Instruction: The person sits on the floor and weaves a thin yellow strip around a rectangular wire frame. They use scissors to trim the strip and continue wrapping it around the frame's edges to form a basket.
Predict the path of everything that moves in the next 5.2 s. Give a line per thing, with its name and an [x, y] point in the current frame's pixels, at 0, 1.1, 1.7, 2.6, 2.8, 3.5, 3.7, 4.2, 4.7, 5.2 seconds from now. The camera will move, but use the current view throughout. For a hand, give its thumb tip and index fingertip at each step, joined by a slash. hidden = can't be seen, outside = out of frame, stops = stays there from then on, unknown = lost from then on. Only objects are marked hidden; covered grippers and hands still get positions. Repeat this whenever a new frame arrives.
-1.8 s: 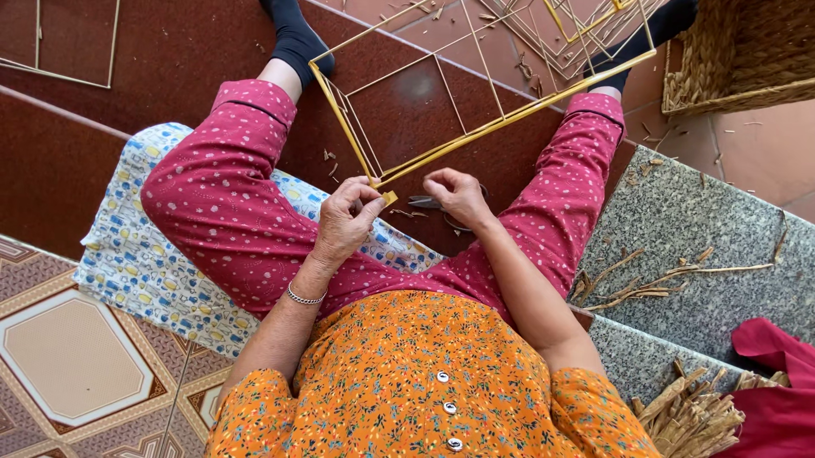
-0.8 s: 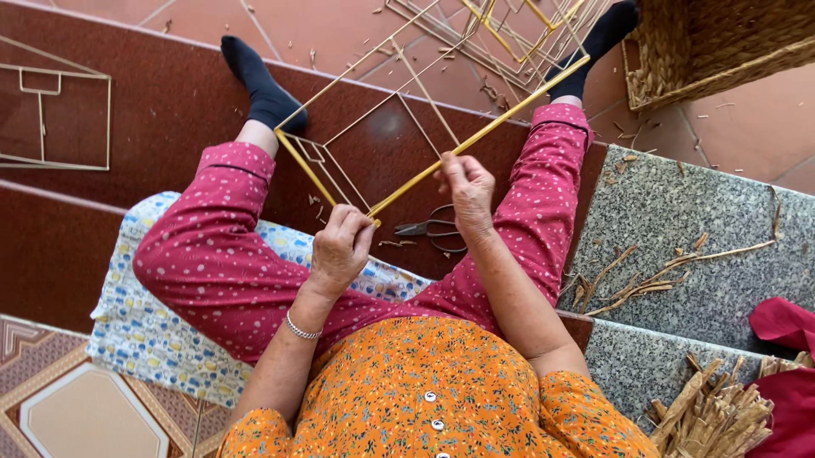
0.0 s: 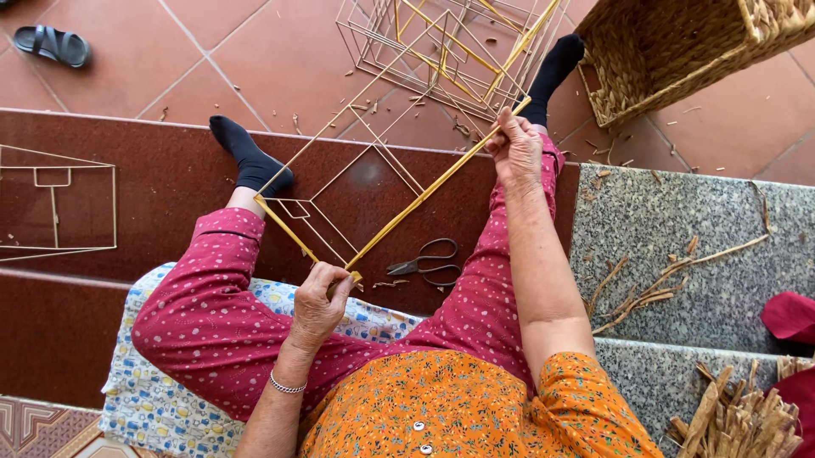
rectangular wire basket frame: [388, 146] [374, 174] [358, 171] [370, 165] [386, 140] [389, 150] stops
roll of yellow tape: [346, 280] [366, 270] [376, 193] [224, 273] [274, 286] [427, 270] [435, 265] [429, 267] [434, 265] [395, 273]
left hand: [350, 277]/[346, 277] [366, 253]/[364, 252] [350, 134]/[353, 126] [163, 237]/[165, 227] [246, 279]/[246, 274] [428, 273]/[431, 260] [439, 287]/[436, 255] [435, 281]/[435, 258] [444, 287]/[443, 260] [396, 280]/[401, 260]
right hand: [509, 110]/[507, 121] [414, 228]/[411, 216] [398, 288]/[396, 282] [453, 200]/[441, 229] [464, 193]/[442, 210] [444, 268]/[450, 262] [453, 258]/[460, 260] [472, 228]/[486, 240] [479, 227]/[494, 234] [482, 225]/[498, 211]

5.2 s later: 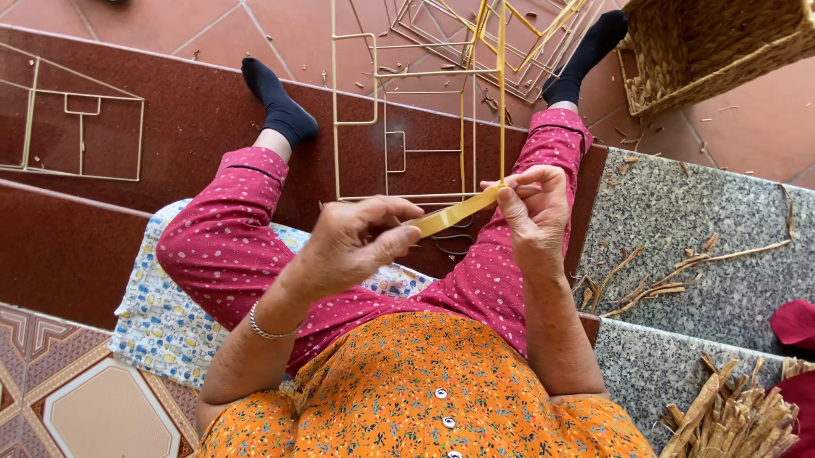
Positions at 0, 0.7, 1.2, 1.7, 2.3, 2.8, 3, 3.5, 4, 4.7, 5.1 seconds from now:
rectangular wire basket frame: [418, 102] [415, 105] [419, 106] [391, 85] [391, 75] [398, 81] [405, 78] [389, 76] [391, 76] [407, 81] [423, 68]
roll of yellow tape: [410, 229] [310, 218] [350, 218] [308, 223] [337, 222] [350, 221] [350, 218] [357, 210] [410, 226] [389, 209] [428, 193]
left hand: [411, 236]/[417, 217] [348, 209]/[314, 208] [365, 217]/[351, 210] [376, 220]/[378, 208] [426, 208]/[402, 204] [439, 211]/[420, 205] [438, 208]/[420, 210] [442, 200]/[426, 202] [426, 236]/[410, 188] [418, 257]/[394, 247] [454, 235]/[427, 216]
right hand: [503, 191]/[521, 178] [507, 193]/[515, 185] [490, 197]/[488, 193] [495, 145]/[506, 130] [485, 138]/[473, 133] [483, 150]/[460, 152] [536, 107]/[510, 116] [494, 129]/[468, 132] [469, 165]/[443, 175] [478, 162]/[456, 180] [500, 175]/[494, 171]

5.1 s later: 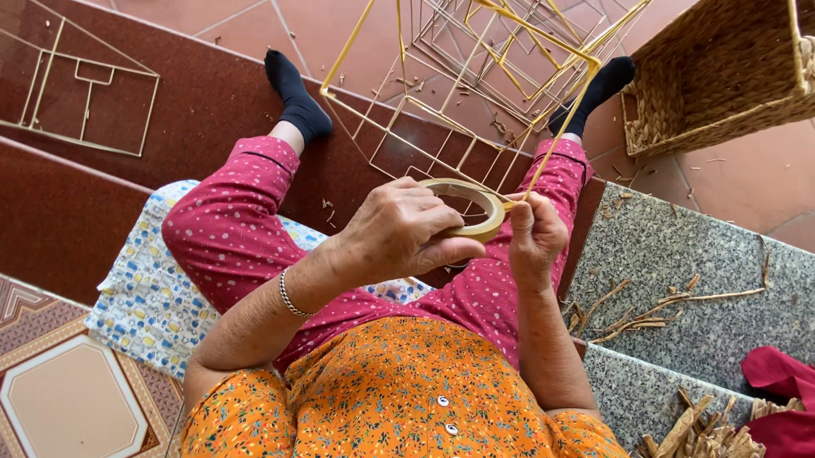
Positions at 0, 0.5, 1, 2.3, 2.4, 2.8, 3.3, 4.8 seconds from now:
rectangular wire basket frame: [458, 95] [479, 109] [489, 105] [477, 119] [477, 117] [475, 119] [471, 113] [468, 111]
roll of yellow tape: [456, 211] [390, 175] [292, 122] [307, 177] [305, 173] [296, 181] [332, 200] hidden
left hand: [476, 254]/[452, 233] [389, 169]/[391, 171] [329, 138]/[315, 133] [381, 183]/[364, 188] [378, 183]/[364, 186] [383, 186]/[364, 188] [401, 205]/[404, 194] [412, 216]/[399, 208]
right hand: [517, 204]/[510, 200] [569, 204]/[553, 213] [573, 199]/[559, 207] [579, 193]/[597, 176] [540, 196]/[555, 179] [552, 187]/[566, 189] [490, 199]/[495, 179] [438, 203]/[442, 188]

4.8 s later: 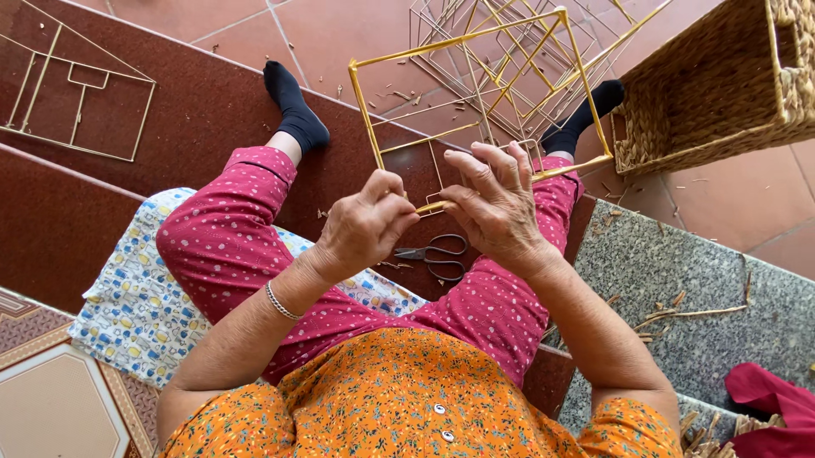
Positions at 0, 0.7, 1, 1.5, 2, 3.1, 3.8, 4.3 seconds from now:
rectangular wire basket frame: [474, 117] [465, 120] [465, 118] [472, 121] [458, 124] [414, 111] [403, 169] [417, 154]
roll of yellow tape: hidden [395, 202] [397, 204] [382, 215] [335, 243] [428, 188] [468, 215] [433, 219]
left hand: [417, 218]/[405, 210] [410, 218]/[399, 212] [409, 215]/[399, 209] [395, 235]/[371, 172] [350, 249]/[344, 219] [417, 199]/[426, 194] [461, 218]/[469, 220] [427, 216]/[429, 224]
right hand: [442, 207]/[447, 192] [509, 182]/[532, 168] [525, 172]/[545, 173] [479, 194]/[492, 179] [394, 219]/[402, 215] [555, 151]/[551, 160] [537, 184]/[538, 188] [556, 171]/[553, 172]

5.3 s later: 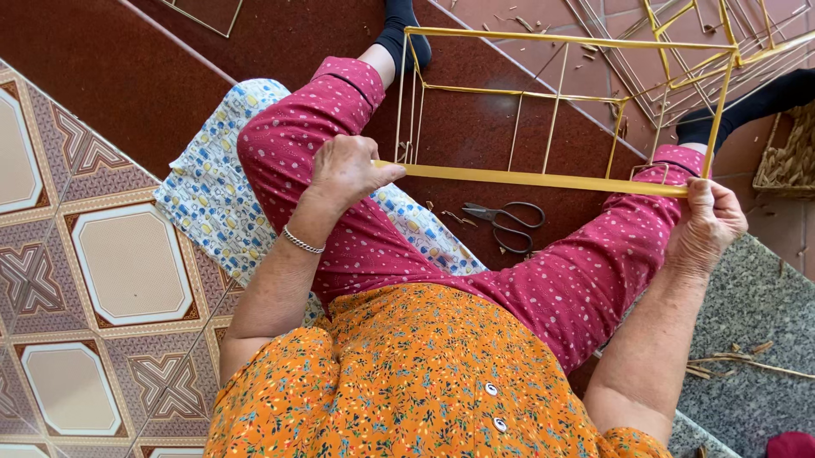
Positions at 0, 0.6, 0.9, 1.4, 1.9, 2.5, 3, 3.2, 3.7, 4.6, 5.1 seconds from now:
rectangular wire basket frame: [554, 112] [562, 114] [562, 111] [577, 118] [575, 120] [566, 125] [564, 121] [567, 119] [560, 107] [580, 100] [569, 104]
roll of yellow tape: [376, 167] [339, 178] [354, 177] hidden hidden hidden hidden hidden hidden hidden hidden
left hand: [401, 169]/[373, 167] [409, 166]/[405, 157] [413, 169]/[418, 164] [423, 173]/[417, 172] [424, 176]/[417, 174] [433, 190]/[429, 188] [433, 192]/[426, 188] [431, 193]/[430, 188] [444, 205]/[440, 200] [459, 207]/[452, 204] [462, 207]/[456, 204]
right hand: [701, 180]/[701, 182] [711, 180]/[710, 183] [724, 176]/[730, 174] [594, 191]/[598, 189] [707, 196]/[723, 203] [554, 183]/[564, 178] [493, 187]/[489, 187] [470, 188]/[471, 185] [605, 173]/[608, 170] [602, 161]/[594, 163] [570, 164]/[574, 154]

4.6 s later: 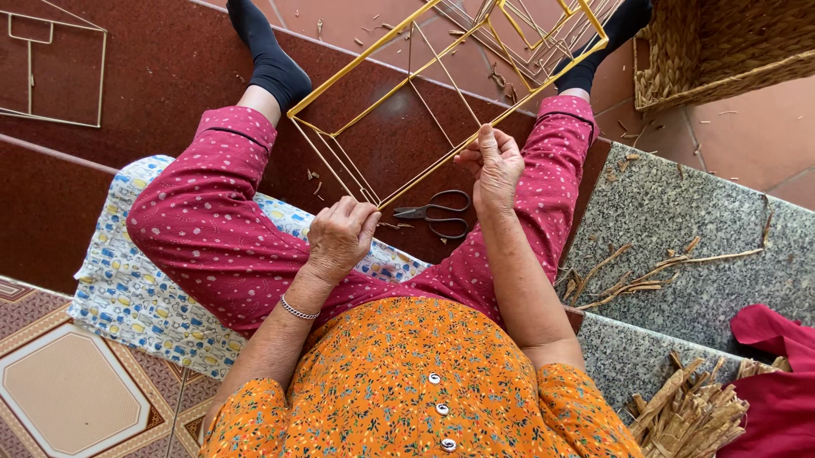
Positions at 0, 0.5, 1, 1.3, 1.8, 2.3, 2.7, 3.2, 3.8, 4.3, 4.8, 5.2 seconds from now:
rectangular wire basket frame: [446, 83] [437, 89] [441, 97] [440, 97] [442, 88] [412, 73] [335, 45] [370, 83] [403, 80] [414, 64] [395, 76] [401, 67]
roll of yellow tape: hidden hidden [359, 224] [358, 225] [370, 217] [327, 221] [389, 155] [413, 180] [298, 212] [235, 203] [245, 190] hidden
left hand: [378, 213]/[371, 213] [382, 213]/[376, 212] [377, 230]/[349, 193] [368, 221]/[366, 214] [380, 212]/[357, 190] [348, 250]/[344, 235] [347, 205]/[382, 177] [391, 185]/[408, 183] [295, 205]/[297, 211] [279, 200]/[247, 206] [287, 181]/[254, 180] [309, 185]/[302, 172]
right hand: [488, 129]/[484, 132] [461, 141]/[463, 130] [411, 176]/[409, 161] [410, 177]/[409, 159] [367, 218]/[381, 210] [352, 169]/[360, 170] [491, 82]/[483, 85] [508, 129]/[508, 132] [532, 126]/[538, 128] [545, 123]/[549, 126] [544, 125]/[548, 126] [543, 121]/[562, 112]

